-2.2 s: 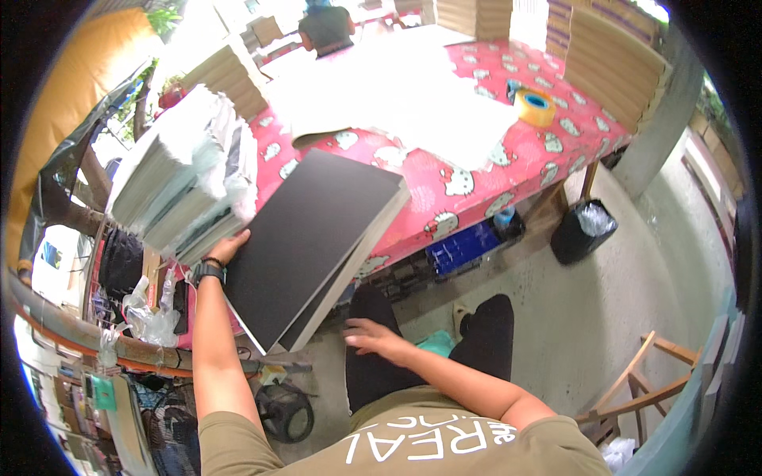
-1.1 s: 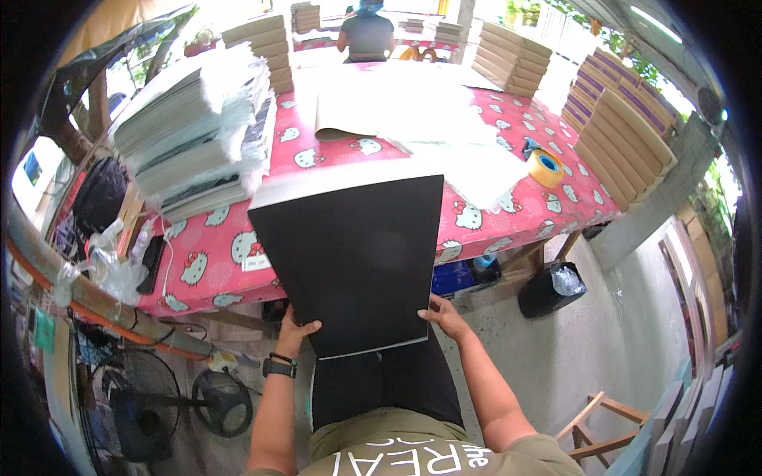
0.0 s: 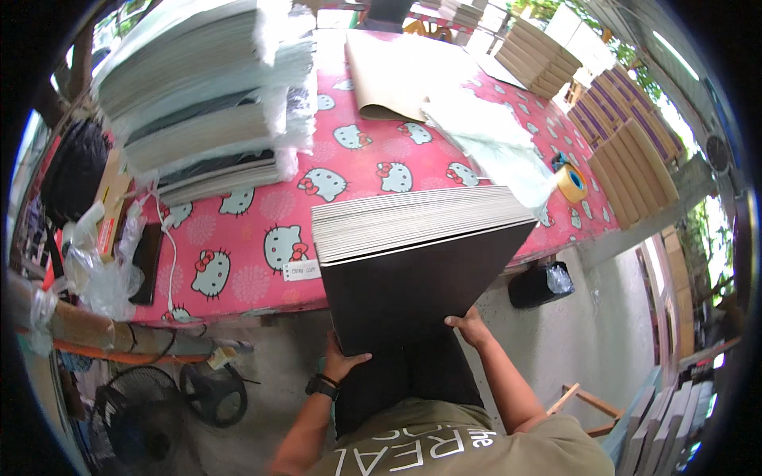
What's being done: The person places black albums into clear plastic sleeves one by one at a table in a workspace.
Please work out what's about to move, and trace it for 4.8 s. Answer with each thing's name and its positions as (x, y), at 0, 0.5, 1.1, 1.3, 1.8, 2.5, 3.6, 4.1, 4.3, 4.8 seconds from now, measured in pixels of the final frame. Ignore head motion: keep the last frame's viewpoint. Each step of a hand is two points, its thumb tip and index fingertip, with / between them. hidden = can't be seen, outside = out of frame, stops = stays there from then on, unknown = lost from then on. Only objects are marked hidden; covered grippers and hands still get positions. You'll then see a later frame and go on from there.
stack of black and white boards: (411, 268) (410, 265) (422, 258) (428, 241) stops
clear plastic sleeve: hidden hidden hidden (519, 175) (600, 240) (504, 288) (474, 361) (491, 339) (482, 340) (473, 325)
left hand: (371, 355)/(344, 325) (369, 352)/(350, 330) (364, 361)/(337, 329) (324, 369)/(296, 348) (568, 287)/(567, 218) (464, 228)/(491, 211) (444, 314)/(441, 304) (456, 317)/(452, 318) (455, 314)/(450, 312) (415, 273)/(395, 278)
right hand: (445, 321)/(446, 296) (437, 317)/(442, 283) (485, 195)/(486, 178) (486, 176)/(483, 167) (627, 231)/(628, 218) (532, 299)/(508, 265) (487, 333)/(483, 290) (467, 312)/(465, 308) (478, 312)/(476, 309) (556, 207)/(560, 200)

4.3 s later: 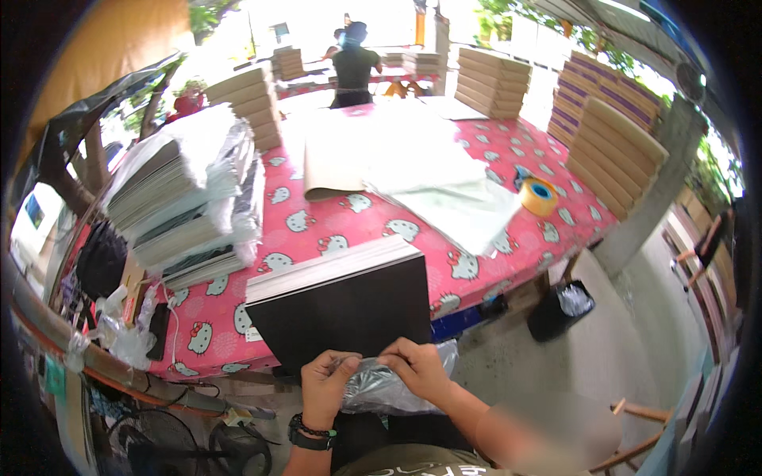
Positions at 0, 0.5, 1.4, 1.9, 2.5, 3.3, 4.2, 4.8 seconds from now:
clear plastic sleeve: (393, 383) (384, 370) (410, 368) (403, 369) (404, 375) (387, 383) (377, 388) (337, 432)
yellow tape roll: (538, 195) (538, 195) (539, 231) (541, 234) (537, 231) stops
left hand: (354, 360)/(356, 358) (300, 326)/(294, 332) (295, 332)/(291, 333) (298, 325)/(295, 324) (293, 337)/(298, 340) (341, 341)/(343, 335) (335, 387)/(342, 376) (243, 385)/(269, 374)
right hand: (382, 357)/(384, 354) (496, 230)/(498, 220) (529, 240)/(542, 229) (540, 252)/(543, 245) (545, 236)/(543, 246) (386, 351)/(388, 345) (417, 324)/(414, 343) (443, 448)/(423, 448)

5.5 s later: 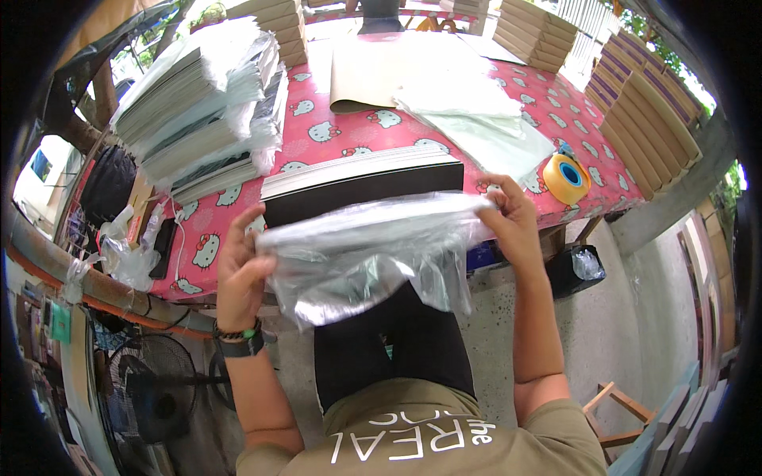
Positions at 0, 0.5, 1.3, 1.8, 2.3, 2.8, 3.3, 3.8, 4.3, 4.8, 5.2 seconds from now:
clear plastic sleeve: (371, 256) (371, 251) (376, 320) (469, 363) (454, 329) (423, 311) (406, 401) (399, 401) (400, 391) (397, 383) (400, 389)
black and white board: (363, 208) (375, 247) (376, 326) (475, 367) (457, 335) (421, 316) (404, 396) (396, 398) (396, 390) (394, 383) (396, 389)
pile of clear plastic sleeves: (474, 125) (474, 125) (474, 125) (474, 125) (474, 125) (474, 125) (474, 125) (472, 126) (466, 137) (459, 133) (467, 126)
left hand: (270, 251)/(261, 206) (253, 241)/(249, 224) (299, 330)/(295, 308) (290, 462)/(307, 440) (263, 383)/(256, 368) (301, 343)/(296, 333) (320, 348)/(325, 342) (314, 343)/(311, 339) stops
right hand: (477, 215)/(474, 185) (491, 213)/(490, 202) (462, 308)/(463, 299) (549, 446)/(530, 433) (514, 314)/(526, 297) (478, 305)/(481, 278) (448, 332)/(443, 325) (503, 191)/(506, 182) (439, 181)/(442, 178) (467, 140)/(482, 129) (437, 172)/(451, 153)

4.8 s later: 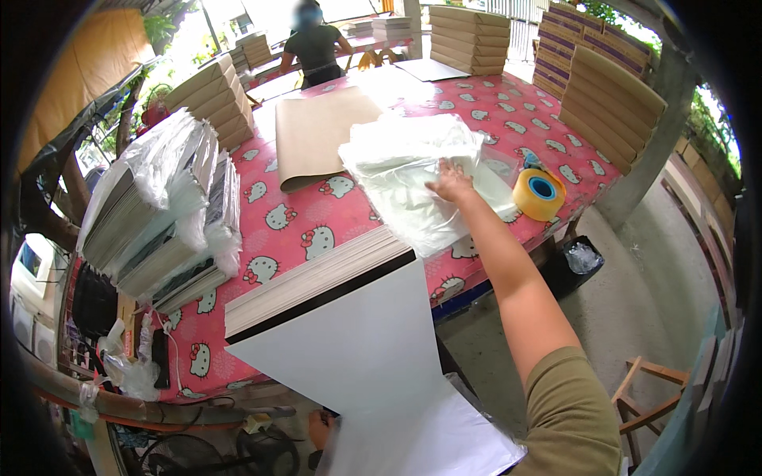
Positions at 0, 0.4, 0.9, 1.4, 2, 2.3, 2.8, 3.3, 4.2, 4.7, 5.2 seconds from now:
clear plastic sleeve: (417, 438) (422, 442) (418, 450) outside stops
clear plastic sleeve: hidden hidden (437, 203) (481, 283) (404, 379) (388, 374) (395, 382) (364, 407) (372, 405) (348, 328) (364, 339)
black and white board: (414, 438) (418, 442) (416, 450) outside stops
black and white board: (351, 339) (351, 339) (351, 339) (351, 339) (351, 339) (351, 339) (351, 339) (351, 339) (351, 339) (348, 360) (361, 374)
left hand: (328, 416)/(324, 417) (329, 417)/(324, 418) (328, 413)/(323, 412) (247, 422)/(235, 402) (381, 386)/(380, 374) (363, 378)/(368, 369) (354, 378)/(359, 375) (335, 423)/(302, 391) (285, 450)/(282, 412) (245, 357)/(228, 336) (228, 368)/(229, 364)
right hand: (425, 184)/(439, 166) (401, 233)/(411, 207) (424, 229)/(425, 217) (465, 357)/(444, 360) (400, 371)/(402, 364) (390, 374)/(396, 369) (392, 368)/(387, 370) (391, 392)/(399, 403) (499, 378)/(466, 356) (440, 288)/(432, 260) (454, 292)/(455, 287)

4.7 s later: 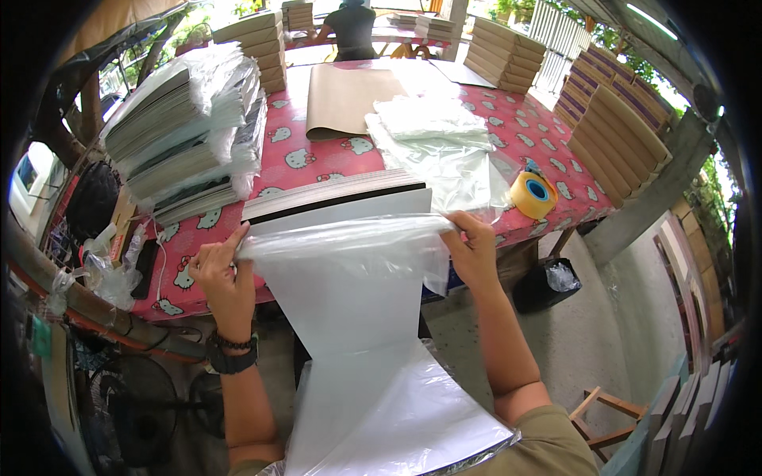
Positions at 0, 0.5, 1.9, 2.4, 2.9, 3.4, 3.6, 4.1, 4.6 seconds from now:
clear plastic sleeve: (351, 250) (370, 258) (389, 450) (377, 430) (454, 389) stops
clear plastic sleeve: hidden hidden hidden hidden (452, 269) (395, 314) (382, 313) (390, 304) (359, 331)
black and white board: (348, 274) (361, 282) (383, 451) (369, 435) (385, 421) stops
left hand: (252, 250)/(241, 227) (231, 257)/(231, 256) (297, 347)/(291, 347) (283, 362)/(280, 360) (269, 322)/(266, 306) (374, 280)/(376, 272) (362, 268)/(366, 265) (317, 263)/(338, 273) (363, 374)/(367, 328)
right hand: (442, 227)/(439, 202) (458, 221)/(459, 219) (423, 316)/(428, 311) (466, 235)/(472, 225) (422, 338)/(422, 335) (381, 266)/(387, 264) (380, 262)/(382, 268) (387, 257)/(383, 267) (340, 297)/(350, 306)

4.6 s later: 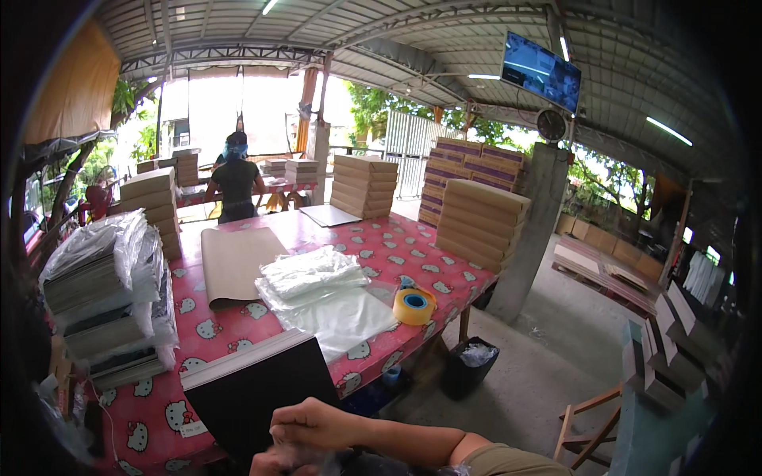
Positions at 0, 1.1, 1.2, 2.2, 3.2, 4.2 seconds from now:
clear plastic sleeve: (304, 458) (269, 407) (268, 406) (280, 421) outside outside
black and white board: (256, 395) (256, 395) (256, 395) (284, 431) outside outside
left hand: outside/(310, 455) (186, 410)/(176, 387) (187, 408)/(179, 387) outside/(245, 475) outside outside
right hand: (278, 436)/(289, 442) (318, 358)/(305, 331) (319, 360)/(306, 334) (367, 409)/(360, 408) (384, 452)/(380, 454) (446, 449)/(399, 430)

